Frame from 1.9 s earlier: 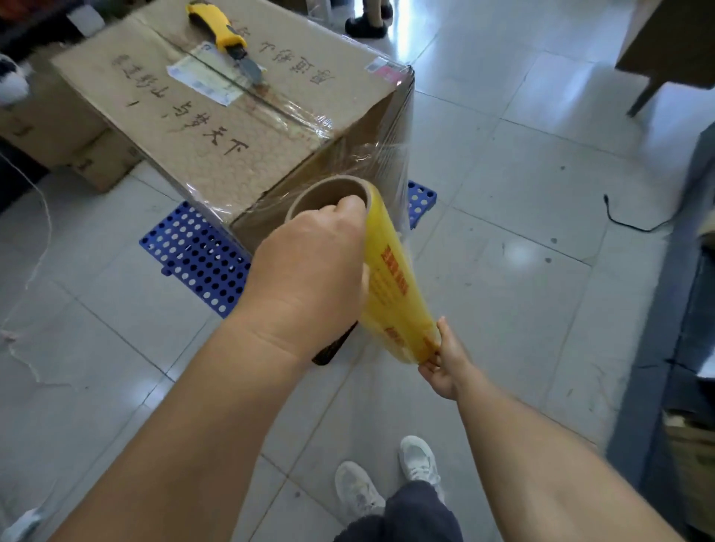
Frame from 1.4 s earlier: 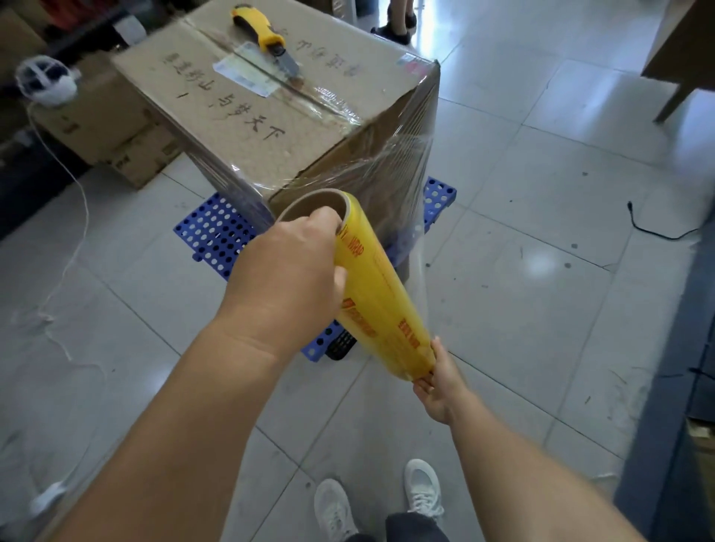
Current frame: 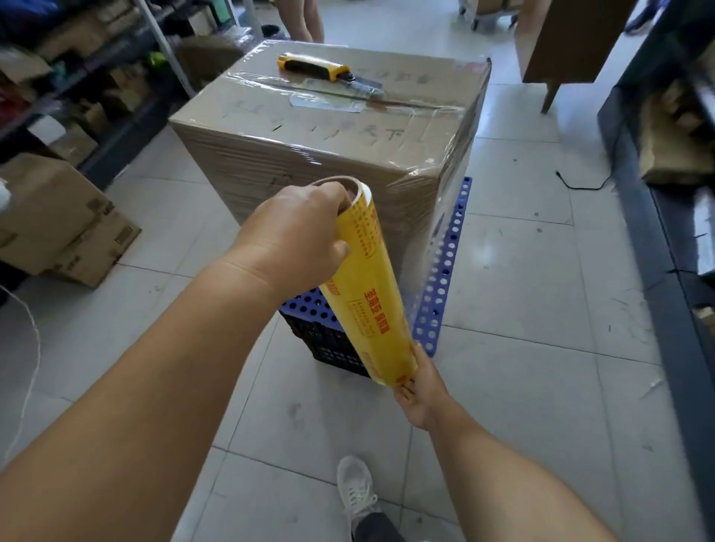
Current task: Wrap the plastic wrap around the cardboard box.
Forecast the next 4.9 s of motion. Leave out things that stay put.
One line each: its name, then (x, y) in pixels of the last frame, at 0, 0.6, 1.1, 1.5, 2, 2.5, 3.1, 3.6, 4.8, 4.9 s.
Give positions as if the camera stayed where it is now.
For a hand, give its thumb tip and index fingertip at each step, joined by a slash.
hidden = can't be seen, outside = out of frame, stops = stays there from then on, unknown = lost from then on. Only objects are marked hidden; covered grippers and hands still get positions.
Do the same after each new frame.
yellow plastic wrap roll: (364, 284) (338, 260) (311, 260) (296, 259) (299, 254) (281, 248) (237, 238) (203, 232) (159, 188) (159, 182)
left hand: (346, 233)/(350, 202) (290, 209)/(305, 186) (243, 189)/(265, 177) (223, 188)/(245, 176) (231, 201)/(254, 178) (217, 197)/(236, 175) (182, 174)/(207, 148) (150, 162)/(164, 142) (94, 127)/(120, 104) (99, 118)/(113, 104)
right hand: (412, 340)/(402, 351) (381, 329)/(371, 340) (348, 332)/(344, 339) (336, 338)/(332, 332) (340, 343)/(342, 331) (307, 341)/(306, 333) (240, 323)/(250, 322) (210, 319)/(221, 324) (174, 268)/(181, 270) (173, 261)/(180, 260)

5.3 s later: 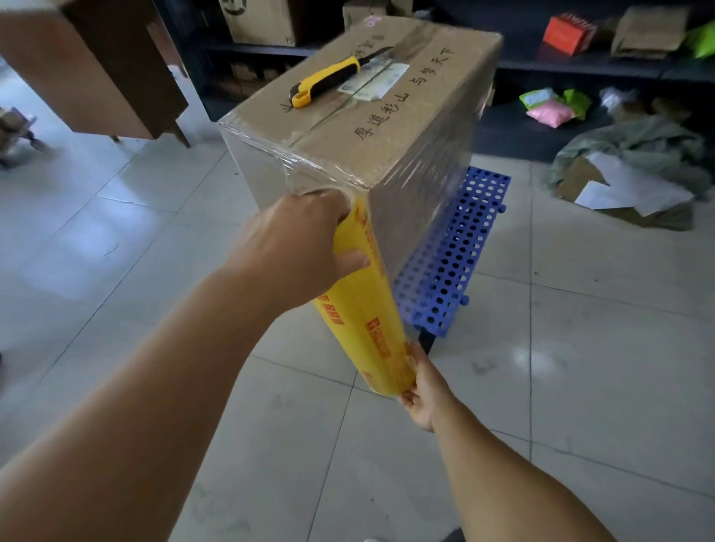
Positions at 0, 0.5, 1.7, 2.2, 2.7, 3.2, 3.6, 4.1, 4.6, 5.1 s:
yellow plastic wrap roll: (360, 295) (313, 266) (308, 253) (280, 255) (245, 250) (212, 222) (198, 202) (223, 160) (230, 158) (232, 135)
left hand: (368, 253)/(338, 230) (299, 230)/(284, 203) (255, 215)/(250, 185) (243, 195)/(240, 170) (189, 192)/(207, 166) (150, 148)/(173, 129) (141, 141)/(170, 118) (171, 102)/(178, 87) (186, 81)/(206, 74) (196, 64)/(212, 59)
right hand: (410, 340)/(397, 356) (361, 319)/(352, 335) (337, 333)/(331, 339) (308, 341)/(304, 345) (270, 345)/(274, 349) (231, 309)/(240, 317) (219, 279)/(225, 285) (238, 238)/(240, 248) (229, 234)/(234, 249) (223, 202)/(234, 212)

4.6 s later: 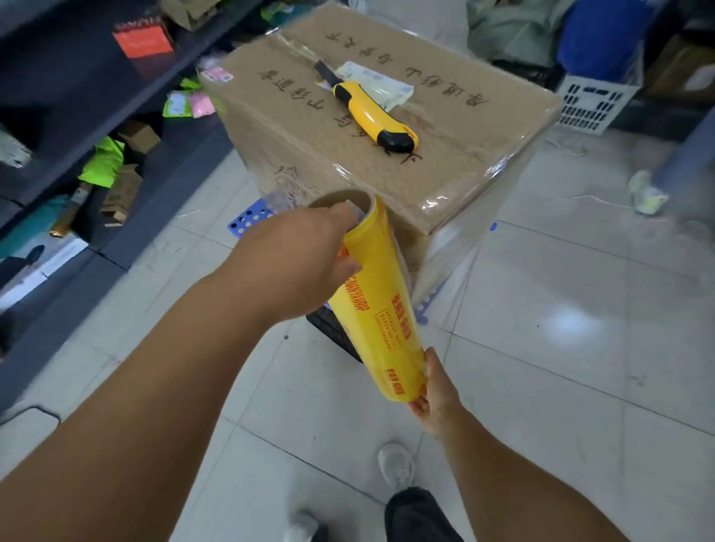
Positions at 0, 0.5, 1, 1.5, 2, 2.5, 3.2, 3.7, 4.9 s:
yellow plastic wrap roll: (373, 297) (331, 292) (318, 274) (312, 269) (250, 264) (221, 251) (181, 205) (190, 201) (175, 165)
left hand: (361, 253)/(352, 223) (303, 248)/(320, 210) (272, 243)/(272, 216) (249, 227)/(255, 196) (178, 226)/(184, 185) (151, 196)/(153, 168) (91, 136)/(121, 112) (118, 135)/(146, 110) (71, 77)/(115, 69)
right hand: (426, 350)/(419, 366) (372, 362)/(364, 365) (347, 342)/(341, 345) (332, 349)/(325, 349) (266, 345)/(265, 337) (233, 335)/(241, 342) (196, 291)/(204, 293) (204, 282)/(206, 281) (186, 244)/(197, 243)

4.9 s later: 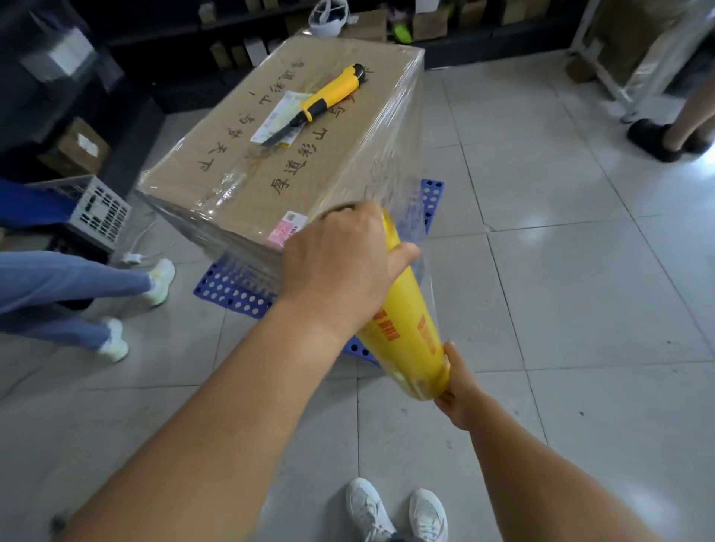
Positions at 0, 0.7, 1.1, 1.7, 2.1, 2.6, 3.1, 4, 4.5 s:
yellow plastic wrap roll: (391, 306) (327, 350) (266, 348) (231, 317) (226, 298) (224, 302) (172, 308) (121, 258) (134, 213)
left hand: (422, 236)/(375, 219) (323, 320)/(281, 299) (214, 330)/(191, 302) (158, 294)/(156, 269) (147, 270)/(154, 250) (120, 269)/(130, 250) (66, 272)/(86, 248) (31, 210)/(45, 192) (62, 155)/(74, 142)
right hand: (444, 343)/(429, 360) (404, 383)/(390, 405) (346, 388)/(335, 401) (305, 367)/(291, 378) (293, 359)/(271, 369) (273, 383)/(279, 396) (216, 389)/(226, 396) (150, 334)/(169, 343) (156, 286)/(175, 291)

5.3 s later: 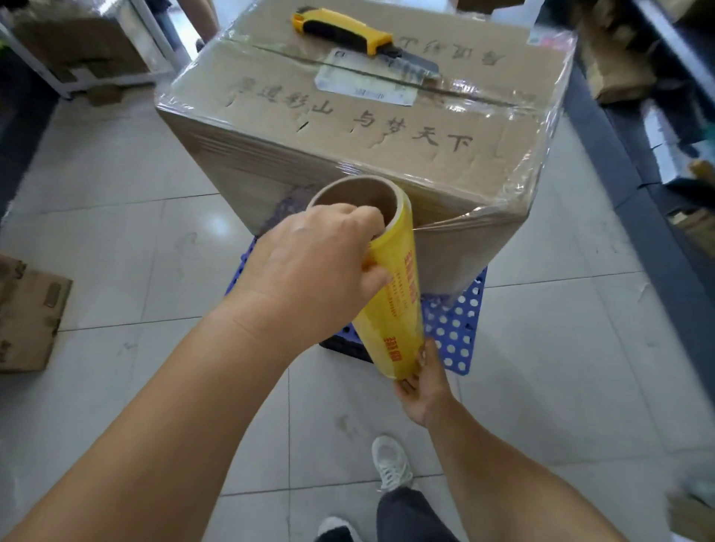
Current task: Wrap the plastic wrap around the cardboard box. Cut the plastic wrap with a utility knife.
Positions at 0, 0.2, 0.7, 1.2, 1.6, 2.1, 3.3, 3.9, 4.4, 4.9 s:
yellow plastic wrap roll: (387, 279) (390, 280) (392, 294) (373, 289) (344, 293) (300, 276) (278, 225) (269, 232) (178, 231) (177, 224)
left hand: (390, 258)/(377, 236) (371, 254)/(368, 226) (362, 250)/(340, 219) (314, 256)/(306, 237) (258, 276)/(224, 242) (140, 222)/(150, 205) (82, 160)/(111, 153) (77, 219)/(111, 180) (2, 115)/(35, 35) (200, 9)/outside
right hand: (424, 335)/(408, 346) (426, 339)/(404, 345) (400, 353)/(387, 351) (378, 373)/(369, 379) (338, 374)/(333, 377) (269, 358)/(267, 356) (245, 279)/(244, 280) (210, 270)/(210, 269) (145, 202)/(156, 206) outside/(294, 7)

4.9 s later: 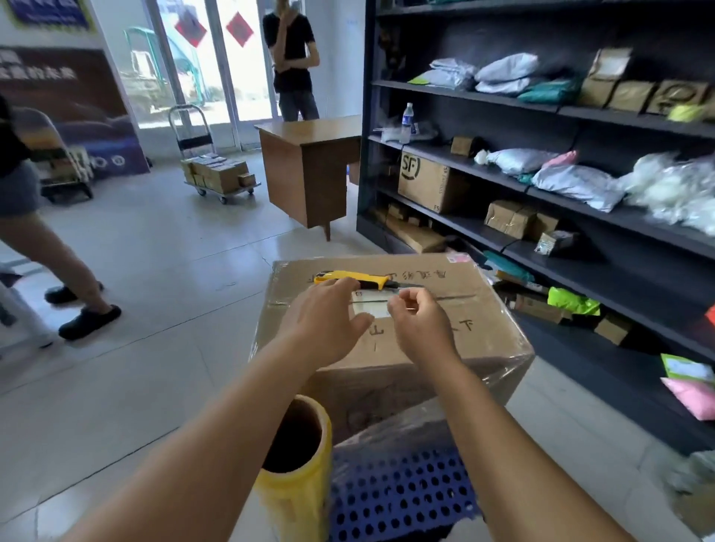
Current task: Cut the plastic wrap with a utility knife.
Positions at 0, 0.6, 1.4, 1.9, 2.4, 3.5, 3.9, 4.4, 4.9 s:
yellow and black utility knife: (364, 280) (362, 280) (412, 345) (465, 424) (461, 517) (420, 526) outside outside outside
left hand: (377, 309)/(361, 276) (346, 290)/(327, 269) (403, 359)/(384, 340) (440, 452)/(408, 396) (373, 489)/(368, 420) (371, 505)/(358, 460) (382, 505)/(367, 461) (363, 521)/(351, 480) (373, 521)/(354, 498)
right hand: (394, 293)/(396, 289) (366, 278)/(357, 268) (422, 341)/(412, 310) (439, 387)/(430, 387) (419, 481)/(421, 480) (392, 494)/(392, 495) (404, 525)/(408, 532) (402, 539)/outside (396, 537)/(395, 539)

